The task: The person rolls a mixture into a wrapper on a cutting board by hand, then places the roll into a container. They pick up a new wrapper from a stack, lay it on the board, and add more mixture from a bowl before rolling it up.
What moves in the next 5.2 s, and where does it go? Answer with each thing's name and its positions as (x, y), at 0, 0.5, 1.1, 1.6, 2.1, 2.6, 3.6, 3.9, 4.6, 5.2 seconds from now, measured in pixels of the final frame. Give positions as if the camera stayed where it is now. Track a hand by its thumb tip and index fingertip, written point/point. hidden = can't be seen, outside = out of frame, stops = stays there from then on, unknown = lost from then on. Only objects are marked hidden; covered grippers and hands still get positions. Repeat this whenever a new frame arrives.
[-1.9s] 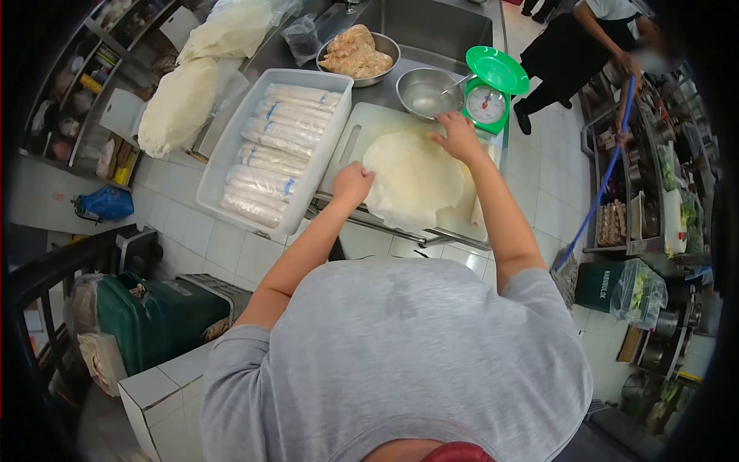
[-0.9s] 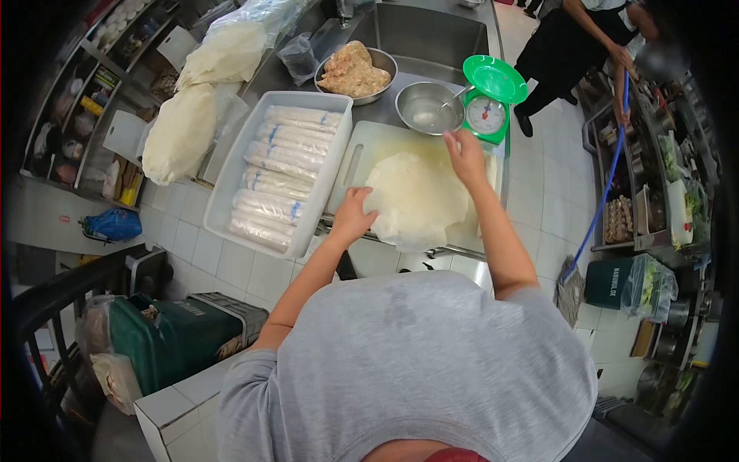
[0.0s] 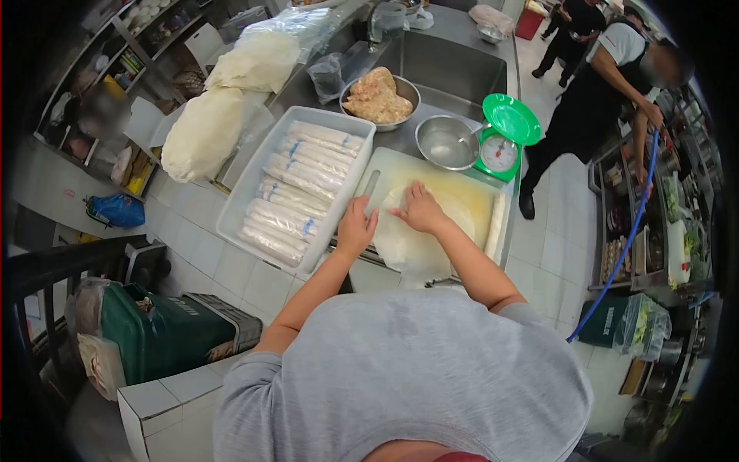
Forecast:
portion of minced meat filling: hidden hidden (375, 74) (417, 60) (508, 117) stops
right hand: (393, 213)/(410, 191) (361, 100)/(358, 75) (362, 92)/(359, 87) (409, 58)/(413, 59) (503, 104)/(513, 99) (366, 94)/(366, 86) (408, 70)/(413, 80) (504, 107)/(509, 104) (505, 108)/(519, 100) (489, 95)/(508, 82)

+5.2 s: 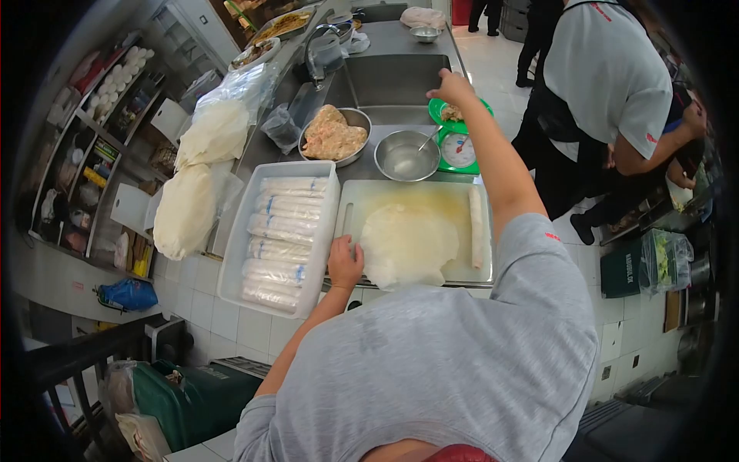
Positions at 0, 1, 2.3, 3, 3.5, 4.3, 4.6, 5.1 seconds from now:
portion of minced meat filling: (451, 113) (456, 113) (399, 247) (397, 246) (392, 244) (384, 245) (382, 247) (388, 243)
left hand: (358, 245)/(350, 237) (358, 246)/(350, 238) (367, 250)/(359, 239) (394, 250)/(392, 240) (383, 254)/(387, 235) (376, 252)/(377, 238) (375, 248)/(376, 237) (382, 251)/(381, 239)
right hand: (429, 97)/(444, 76) (445, 95)/(442, 99) (408, 254)/(405, 235) (400, 245)/(401, 239) (400, 249)/(400, 239) (393, 245)/(390, 234) (384, 244)/(388, 240) (392, 250)/(394, 240)

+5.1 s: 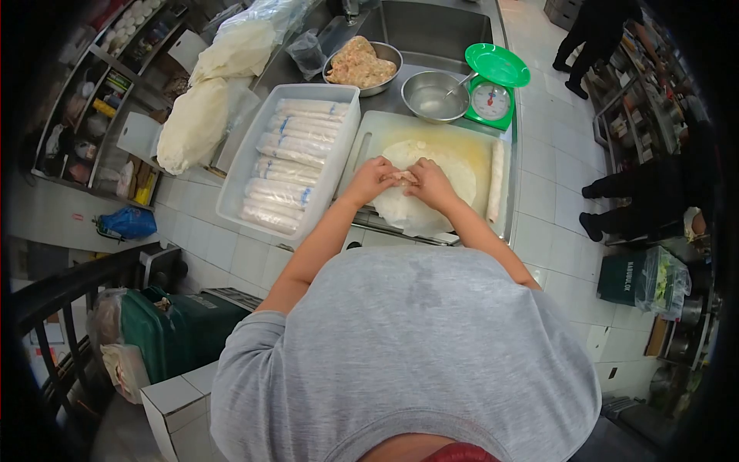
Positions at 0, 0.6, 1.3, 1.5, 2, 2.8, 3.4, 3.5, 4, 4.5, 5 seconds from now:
portion of minced meat filling: (403, 177) (414, 181) (431, 186) (433, 186) (435, 189) (438, 188) (432, 186) (433, 186) (438, 188) (436, 189) (414, 182)
left hand: (396, 185)/(397, 171) (408, 187)/(410, 177) (426, 190)/(426, 181) (429, 194)/(431, 183) (438, 197)/(437, 185) (449, 194)/(447, 187) (459, 194)/(457, 188) (461, 196)/(459, 190) (443, 199)/(442, 189) (448, 205)/(447, 184) (392, 188)/(390, 171)
right hand: (406, 185)/(411, 175) (422, 191)/(422, 180) (436, 190)/(437, 179) (439, 195)/(439, 185) (443, 195)/(444, 184) (457, 196)/(455, 189) (470, 193)/(472, 192) (466, 195)/(469, 193) (459, 197)/(459, 191) (458, 201)/(460, 190) (440, 194)/(442, 187)

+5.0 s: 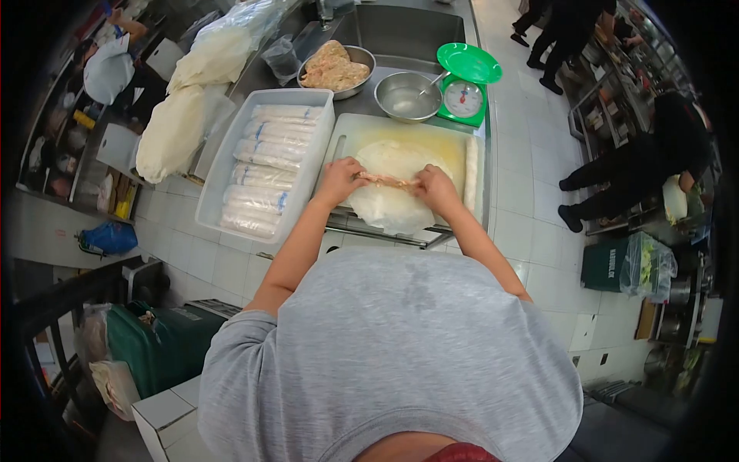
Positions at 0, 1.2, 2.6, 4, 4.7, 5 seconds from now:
thin round spring roll wrapper: (396, 187) (396, 187) (396, 187) (396, 187) (404, 160) (408, 155)
left hand: (368, 188)/(365, 171) (359, 181)/(358, 170) (376, 186)/(375, 170) (367, 228)/(374, 211) (393, 138)/(389, 135) (393, 128)/(386, 127)
right hand: (415, 191)/(417, 184) (374, 183)/(377, 179) (430, 192)/(430, 185) (423, 231)/(425, 201) (427, 188)/(425, 172) (407, 179)/(406, 165)

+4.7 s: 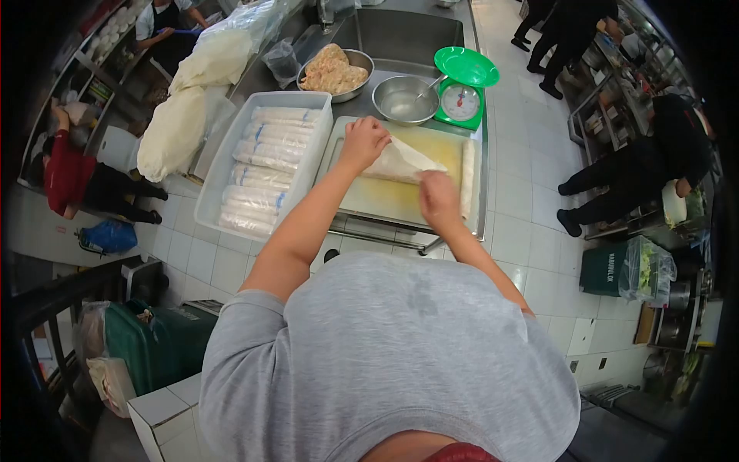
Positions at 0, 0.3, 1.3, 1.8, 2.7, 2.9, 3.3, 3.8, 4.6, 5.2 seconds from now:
left hand: (389, 141)/(386, 137) (390, 130)/(384, 129) (383, 190)/(383, 176) (372, 187)/(370, 174) (366, 183)/(364, 175) (364, 170)/(363, 168) (375, 167)/(372, 157) (398, 180)/(400, 168) (396, 163)/(395, 155) (394, 151)/(392, 143)
right hand: (422, 189)/(420, 174) (403, 181)/(403, 167) (390, 189)/(392, 177) (423, 197)/(427, 185) (429, 192)/(432, 186) (431, 186)/(434, 179) (413, 185)/(414, 173) (406, 181)/(407, 173) (410, 168)/(410, 157) (400, 156)/(402, 149)

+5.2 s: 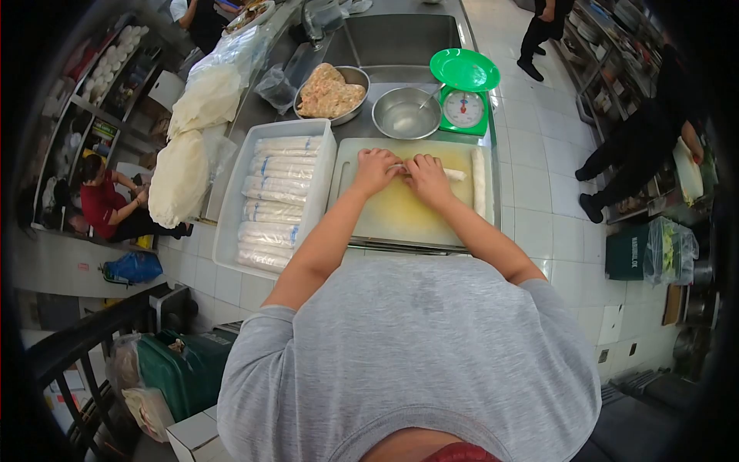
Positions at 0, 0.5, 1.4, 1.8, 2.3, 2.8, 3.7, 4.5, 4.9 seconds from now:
thin round spring roll wrapper: (410, 170) (413, 160) (347, 169) (338, 171) (345, 173) (368, 173) (382, 228) (371, 231) (338, 232)
left hand: (401, 171)/(398, 162) (363, 166)/(360, 159) (333, 156)/(367, 152) (323, 153)/(344, 155) (364, 147)/(366, 147) (387, 158)/(373, 171) (424, 216)/(419, 212) (372, 206)/(372, 218) (351, 202)/(349, 221)
right hand: (408, 176)/(408, 168) (398, 174)/(399, 156) (364, 208)/(356, 167) (369, 208)/(370, 181) (373, 213)/(367, 172) (364, 217)/(368, 172) (406, 223)/(398, 206) (430, 184)/(416, 170) (374, 245)/(362, 193)

